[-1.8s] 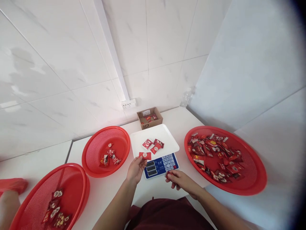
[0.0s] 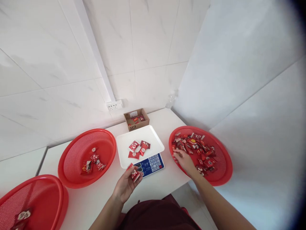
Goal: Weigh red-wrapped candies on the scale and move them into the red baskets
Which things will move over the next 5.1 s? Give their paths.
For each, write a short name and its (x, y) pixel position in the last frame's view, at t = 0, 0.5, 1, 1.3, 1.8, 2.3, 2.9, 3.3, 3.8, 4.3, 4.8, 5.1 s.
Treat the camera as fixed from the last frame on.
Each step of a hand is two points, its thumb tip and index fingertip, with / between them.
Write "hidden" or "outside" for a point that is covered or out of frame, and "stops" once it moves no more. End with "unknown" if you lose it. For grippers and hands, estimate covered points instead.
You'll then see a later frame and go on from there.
red candy with round logo: (134, 155) (134, 155) (134, 155) (134, 155) (134, 155) (134, 155) (134, 155) (134, 155) (134, 156) (140, 149) stops
dark red candy packet: (145, 145) (145, 145) (145, 145) (145, 145) (144, 145) (165, 141) (174, 149) hidden hidden hidden hidden hidden
red candy with round logo: (142, 151) (142, 151) (142, 151) (142, 151) (142, 151) (142, 151) (142, 151) (143, 150) (149, 147) (153, 146) stops
small red candy: hidden hidden (194, 145) (154, 143) (135, 151) (135, 151) (135, 151) (135, 151) (135, 151) (135, 151) (145, 147) (146, 145)
red and white patterned candy: (134, 172) (136, 177) (134, 177) (133, 179) (131, 180) (130, 179) (129, 178) (128, 181) (129, 180) (128, 179) stops
left hand: (134, 167)/(136, 168) (138, 172)/(139, 173) (136, 172)/(138, 174) (136, 173)/(137, 174) (133, 174)/(135, 176) (131, 173)/(134, 175) (132, 177)/(131, 176) (132, 178)/(131, 177) stops
right hand: (175, 154)/(173, 152) (196, 163)/(194, 162) (194, 146)/(193, 144) (155, 141)/(153, 138) (148, 150)/(142, 144) (165, 144)/(165, 138) (173, 152)/(173, 146) (142, 161)/(139, 154) (134, 161)/(130, 154) (152, 152)/(149, 146) (143, 151)/(141, 147) (138, 155)/(137, 152)

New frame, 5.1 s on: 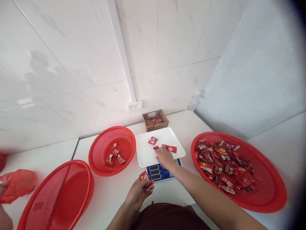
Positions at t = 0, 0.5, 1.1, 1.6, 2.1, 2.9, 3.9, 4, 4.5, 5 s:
red candy with round logo: (156, 149) (196, 151) hidden hidden hidden hidden hidden hidden hidden hidden
small red candy: hidden hidden hidden hidden hidden (226, 158) (162, 146) stops
red and white patterned candy: (146, 180) (147, 178) (152, 177) (154, 174) (154, 174) (155, 175) (151, 178) stops
left hand: (150, 178)/(149, 178) (151, 177)/(150, 176) (156, 176)/(155, 175) (159, 173)/(157, 172) (158, 174)/(156, 172) (160, 173)/(158, 173) (156, 177)/(154, 176) (156, 177)/(153, 177) (154, 177)/(152, 177) (153, 176)/(152, 177)
right hand: (156, 156)/(156, 153) (195, 151)/(195, 148) (208, 157)/(210, 151) (231, 167)/(227, 161) (220, 164)/(224, 163) (222, 158)/(221, 159) (164, 151)/(160, 146) (165, 150)/(162, 145) (173, 147)/(170, 142) (220, 173)/(221, 171)

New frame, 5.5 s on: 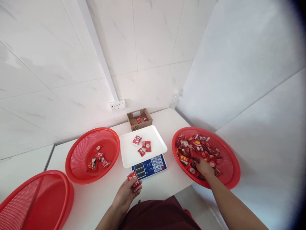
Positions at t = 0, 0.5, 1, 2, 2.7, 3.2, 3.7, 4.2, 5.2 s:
red plastic basket: (93, 155) (93, 155) (93, 155) (93, 155) (93, 155) (93, 155) (93, 155) (93, 155) (91, 164)
dark red and white candy: (197, 162) (158, 148) (136, 145) stops
red and white patterned candy: (134, 180) (133, 181) (137, 181) (129, 179) (132, 180) (148, 189) (151, 199) (170, 174) (165, 173)
left hand: (137, 176)/(137, 178) (136, 176)/(136, 178) (142, 185)/(141, 178) (132, 177)/(133, 177) (136, 181)/(136, 178) (148, 191)/(146, 195) (150, 198)/(147, 205) (85, 185)/(96, 170) (71, 191)/(71, 178)
right hand: (197, 162)/(197, 160) (156, 146)/(155, 144) (146, 168)/(143, 162) (136, 142)/(135, 137) (135, 160)/(133, 155) (147, 186)/(149, 194) (148, 192)/(148, 202) (170, 170)/(167, 177) (165, 169)/(163, 174)

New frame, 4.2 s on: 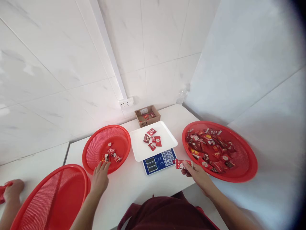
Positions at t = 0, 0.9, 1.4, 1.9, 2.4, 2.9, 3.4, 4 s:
red plastic basket: (107, 150) (106, 158) (106, 158) (95, 192) (46, 210) stops
red plastic basket: (52, 202) (52, 202) (55, 182) (58, 169) (86, 149) (95, 148) (105, 152) (105, 152)
red and white patterned candy: (183, 164) (178, 163) (177, 163) (176, 164) (176, 163) (173, 164) (186, 148) (187, 150)
left hand: (102, 176)/(110, 163) (89, 182)/(88, 171) unknown
right hand: (183, 161)/(180, 167) (178, 159)/(175, 165) (177, 160)/(174, 166) (176, 161)/(174, 167) (175, 160)/(173, 167) (173, 160)/(172, 167) (187, 150)/(186, 152) (190, 153)/(188, 152)

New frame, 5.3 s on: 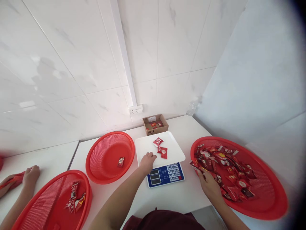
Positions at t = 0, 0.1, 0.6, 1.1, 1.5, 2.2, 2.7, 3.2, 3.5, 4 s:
red candy with white lettering: (158, 141) (158, 141) (158, 141) (156, 141) (126, 148) (118, 154) stops
red candy with round logo: (164, 153) (164, 153) (164, 153) (164, 153) (164, 153) (164, 153) (164, 153) (169, 151) (156, 149) (119, 154)
left hand: (150, 162)/(155, 158) (141, 159)/(146, 154) (145, 152)/(146, 147) (157, 145)/(159, 146) (130, 150)/(131, 148) (156, 151)/(159, 152) (129, 153)/(131, 151) (165, 153)/(169, 151) (155, 152)/(156, 150) (124, 161)/(123, 156)

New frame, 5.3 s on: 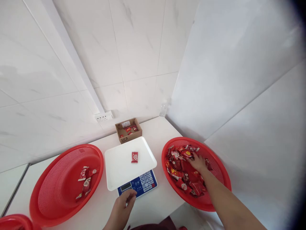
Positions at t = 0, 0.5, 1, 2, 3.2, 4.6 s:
handful of red candies: hidden hidden hidden hidden (144, 208) outside
left hand: (136, 195)/(138, 195) (138, 193)/(139, 192) (138, 194)/(140, 193) (137, 203)/(140, 200) (139, 206)/(135, 205) (128, 227)/(128, 219)
right hand: (187, 157)/(192, 152) (190, 163)/(190, 156) (191, 167)/(187, 161) unknown

